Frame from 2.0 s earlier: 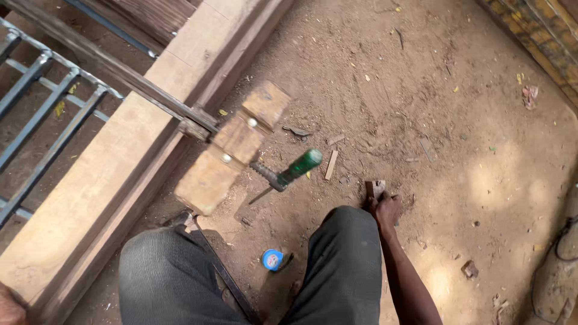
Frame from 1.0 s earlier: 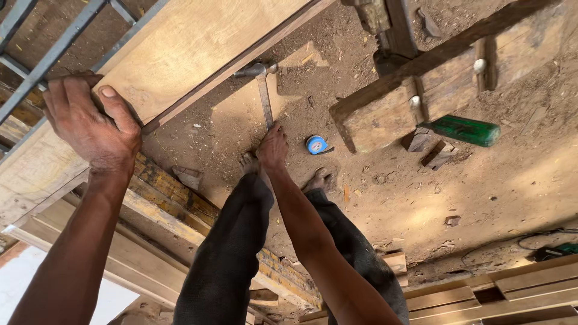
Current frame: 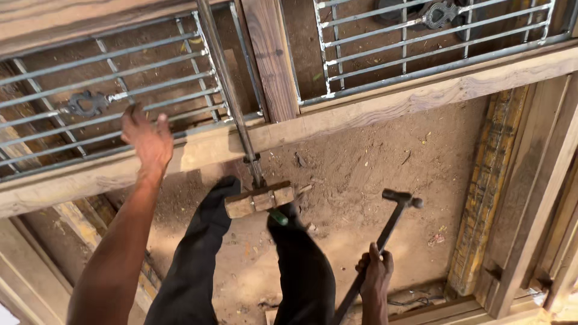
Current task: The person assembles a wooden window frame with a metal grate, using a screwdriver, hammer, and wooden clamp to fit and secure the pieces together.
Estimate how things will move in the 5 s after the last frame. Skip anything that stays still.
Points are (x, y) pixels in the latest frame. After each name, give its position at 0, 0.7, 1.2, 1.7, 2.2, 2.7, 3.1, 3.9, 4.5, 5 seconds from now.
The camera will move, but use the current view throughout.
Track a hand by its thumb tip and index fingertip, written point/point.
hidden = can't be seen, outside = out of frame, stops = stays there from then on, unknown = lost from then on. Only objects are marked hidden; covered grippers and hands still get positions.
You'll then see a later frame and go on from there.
metal ball-peen hammer: (381, 242) (353, 23) (384, 6) outside (356, 0) (349, 7) (354, 12) (324, 8) (333, 11) (346, 86)
left hand: (162, 115)/(140, 106) (263, 12)/(238, 17) (265, 4)/(242, 14) (262, 11)/(240, 23) (264, 10)/(243, 26) (272, 7)/(246, 12) (272, 9)/(250, 18) (268, 9)/(244, 10) (268, 6)/(246, 3) outside
right hand: (374, 245)/(375, 253) (353, 26)/(345, 40) (388, 14)/(376, 25) (380, 11)/(371, 22) (352, 11)/(349, 23) (352, 17)/(351, 33) (354, 23)/(351, 38) (330, 31)/(338, 30) (334, 40)/(340, 41) (344, 106)/(350, 112)

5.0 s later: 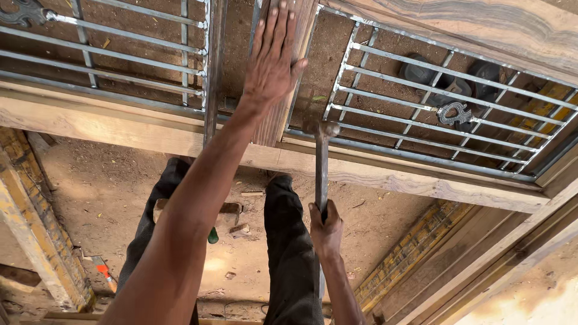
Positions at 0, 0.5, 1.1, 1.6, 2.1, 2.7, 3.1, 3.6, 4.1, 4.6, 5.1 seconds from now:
metal ball-peen hammer: (322, 194) (330, 199) (322, 203) (314, 176) (313, 164) (320, 193) (320, 198) (328, 221) (409, 244) (435, 220) (403, 210)
left hand: (306, 55)/(290, 15) (284, 118)/(270, 64) (258, 108)/(283, 72) unknown
right hand: (313, 206)/(316, 215) (322, 214)/(330, 224) (316, 219)/(323, 221) (319, 184)/(325, 180) (317, 181)/(325, 180) (319, 207)/(328, 210) (318, 211)/(327, 213) (324, 238)/(333, 243) (400, 243)/(397, 251) (425, 224)/(426, 232) (399, 213)/(400, 219)

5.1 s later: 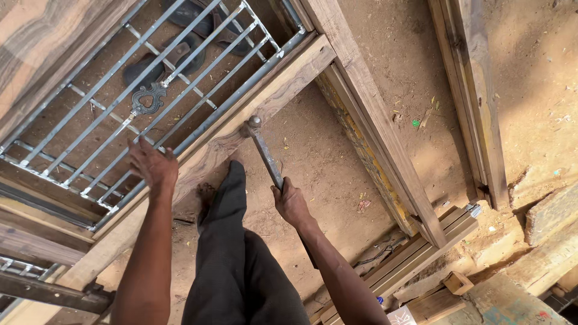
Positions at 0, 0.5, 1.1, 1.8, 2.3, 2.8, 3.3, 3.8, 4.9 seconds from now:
metal ball-peen hammer: (276, 179) (284, 158) (278, 67) (272, 70) (246, 106) (262, 114) (256, 120) (260, 117) outside
left hand: (168, 149)/(136, 135) (195, 98)/(181, 102) (155, 82)/(153, 91) (147, 91)/(142, 99) (146, 85)/(139, 95) (223, 80)/(186, 43) (206, 96)/(226, 48) (217, 86)/(250, 40) (145, 15)/outside
right hand: (272, 186)/(280, 187) (280, 163)/(280, 174) (281, 71)/(280, 86) (268, 75)/(266, 88) (239, 100)/(245, 113) (253, 113)/(257, 125) (249, 110)/(249, 123) (253, 110)/(250, 120) outside

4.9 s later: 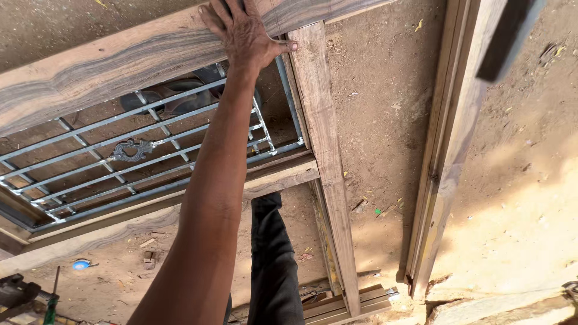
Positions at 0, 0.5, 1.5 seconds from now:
metal ball-peen hammer: (510, 36) (465, 55) (332, 149)
left hand: (299, 49)/outside (302, 59)/(250, 2) unknown
right hand: (469, 0)/(479, 11) (405, 12)/(411, 20) (326, 175)/(333, 165)

